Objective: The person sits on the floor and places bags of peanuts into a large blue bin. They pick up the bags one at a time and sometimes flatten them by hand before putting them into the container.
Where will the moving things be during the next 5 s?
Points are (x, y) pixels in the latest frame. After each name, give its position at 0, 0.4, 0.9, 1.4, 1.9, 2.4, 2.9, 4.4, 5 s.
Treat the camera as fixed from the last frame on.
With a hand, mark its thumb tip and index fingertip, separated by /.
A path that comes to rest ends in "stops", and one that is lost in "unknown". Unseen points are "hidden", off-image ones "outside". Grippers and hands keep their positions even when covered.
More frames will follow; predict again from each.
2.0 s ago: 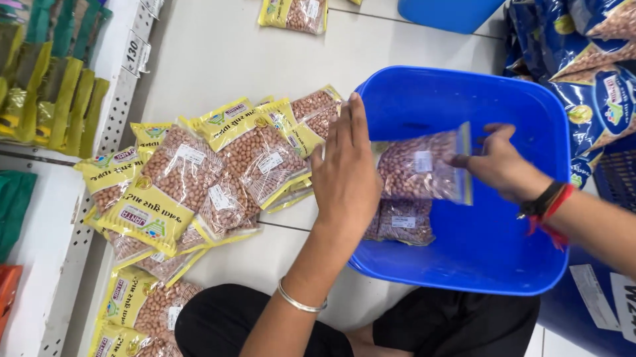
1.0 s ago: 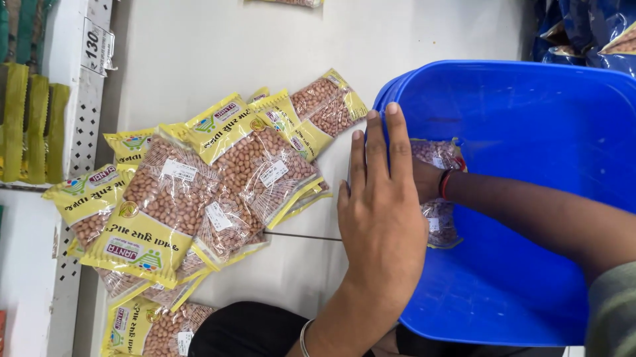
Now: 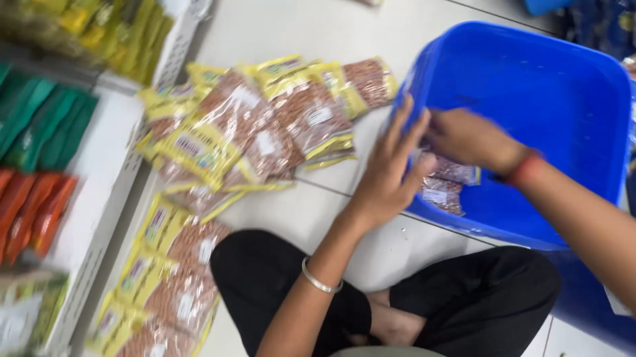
yellow-topped peanut bag: (217, 127) (217, 127) (224, 123) (337, 215) (334, 221) (332, 214) (340, 214) (341, 223) (330, 225)
left hand: (434, 162)/(423, 114) (241, 157)/(216, 152) (217, 154)/(226, 151) (295, 206)/(293, 214) (296, 195)/(293, 192) (296, 206)/(310, 187) (303, 207)/(311, 183) (320, 215)/(337, 179) (301, 214)/(305, 209)
right hand: (424, 138)/(423, 132) (288, 188)/(293, 164) (288, 160)/(281, 148) (377, 205)/(352, 202) (346, 223)/(352, 196) (330, 220)/(323, 200) (321, 225)/(318, 199) (339, 226)/(346, 212) (336, 243)/(335, 228)

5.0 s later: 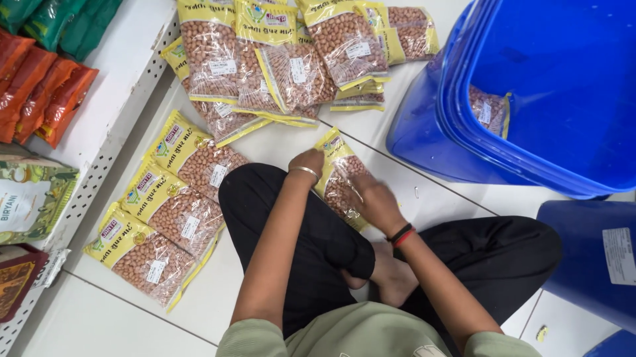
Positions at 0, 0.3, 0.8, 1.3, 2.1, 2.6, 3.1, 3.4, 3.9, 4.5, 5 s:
yellow-topped peanut bag: (344, 178) (350, 183) (353, 181) (353, 172) (365, 182) (359, 167) (368, 167) (371, 171) (378, 196) (631, 203) (540, 121)
left hand: (315, 168)/(319, 164) (317, 159)/(324, 144) (323, 160)/(338, 148) (326, 153)/(322, 148) (355, 168)/(352, 156) (303, 131)/(304, 127) (329, 160)/(339, 146) (333, 167)/(337, 151) (362, 186)/(341, 181) (560, 187)/(540, 115) (501, 99)/(495, 19)
right hand: (350, 192)/(351, 178) (330, 185)/(330, 157) (338, 181)/(345, 154) (335, 184)/(337, 159) (373, 201)/(386, 176) (368, 195)/(376, 176) (340, 177)/(344, 146) (361, 201)/(371, 176) (399, 202)/(406, 197) outside (583, 114)/outside

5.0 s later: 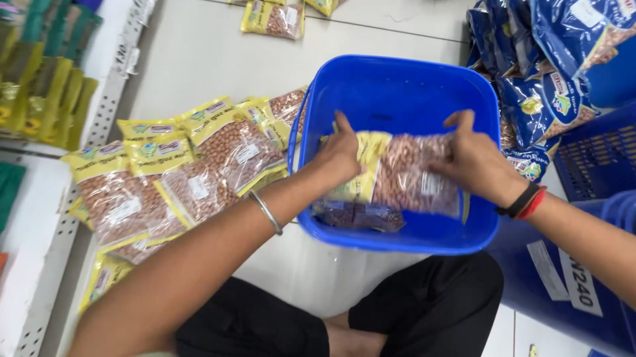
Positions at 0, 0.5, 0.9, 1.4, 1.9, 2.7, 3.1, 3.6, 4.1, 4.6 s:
yellow-topped peanut bag: (402, 174) (356, 160) (378, 167) (399, 175) hidden hidden hidden hidden (383, 175) (308, 199)
left hand: (367, 163)/(335, 103) (347, 119)/(357, 71) (344, 103)/(347, 66) (351, 102)/(345, 71) (368, 95)/(364, 71) (364, 115)/(356, 88) (366, 92)/(362, 80) (362, 79)/(358, 70) (354, 82)/(350, 66) (316, 160)/(301, 122)
right hand: (431, 160)/(459, 116) (389, 174)/(367, 162) (359, 197)/(357, 189) (372, 209)/(369, 204) (380, 212)/(377, 210) (397, 244)/(390, 232) (407, 239)/(398, 230) (397, 228)/(386, 216) (374, 211)/(361, 195) (358, 194)/(360, 188)

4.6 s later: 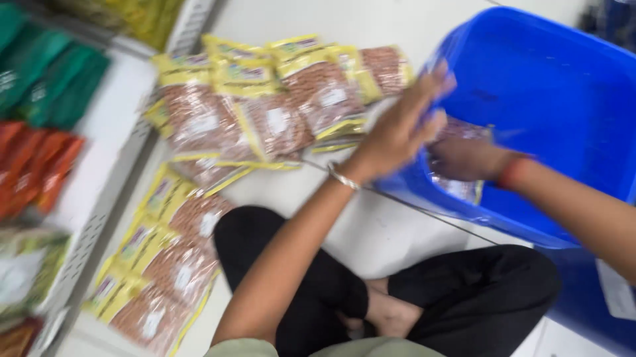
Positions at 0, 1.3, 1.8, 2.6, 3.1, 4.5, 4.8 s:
yellow-topped peanut bag: (280, 123) (336, 209) (339, 212) (336, 202) (339, 202) (334, 197) (333, 196)
left hand: (443, 121)/(444, 76) (329, 189)/(321, 168) (333, 182)/(324, 162) (332, 227)/(325, 170) (297, 181)/(299, 158) (327, 203)/(327, 160) (324, 199)/(327, 160)
right hand: (435, 169)/(435, 164) (368, 202)/(366, 192) (335, 202)/(335, 180) (336, 199)/(329, 172) (324, 200)/(321, 173) (326, 192)/(325, 173) (326, 192)/(325, 173)

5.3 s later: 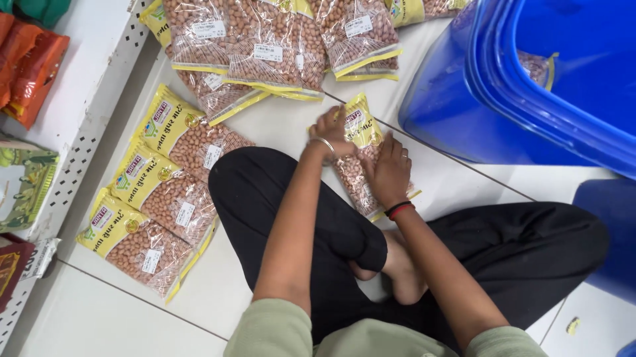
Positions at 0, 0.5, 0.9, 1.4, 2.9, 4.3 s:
yellow-topped peanut bag: (366, 159) (370, 142) (346, 147) (350, 148) (372, 159) (376, 137)
left hand: (357, 154)/(340, 104) (350, 129)/(350, 108) (311, 96)/(312, 92) (331, 105)/(331, 103) (347, 137)/(322, 137) (371, 132)/(347, 107)
right hand: (363, 158)/(391, 133) (388, 194)/(398, 169) (356, 189)/(359, 165) (348, 125)/(359, 95) (332, 187)/(352, 143) (377, 131)/(396, 109)

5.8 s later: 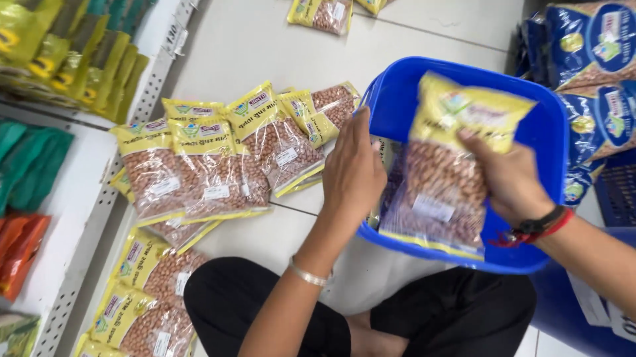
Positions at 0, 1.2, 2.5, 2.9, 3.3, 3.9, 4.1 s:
yellow-topped peanut bag: (455, 167) (414, 177) (353, 239) stops
yellow-topped peanut bag: (207, 169) (207, 169) (207, 169) (225, 175) (262, 220) (299, 241) (298, 239)
left hand: (378, 149)/(362, 108) (367, 140)/(359, 100) (241, 205)/(215, 199) (230, 207)/(227, 212) (273, 245)/(271, 233) (308, 240)/(288, 213) (290, 248)/(292, 214)
right hand: (466, 135)/(462, 130) (385, 196)/(384, 146) (297, 236)/(303, 216) (242, 191)/(258, 184) (278, 229)/(286, 220) (318, 254)/(314, 229) (323, 256)/(322, 232)

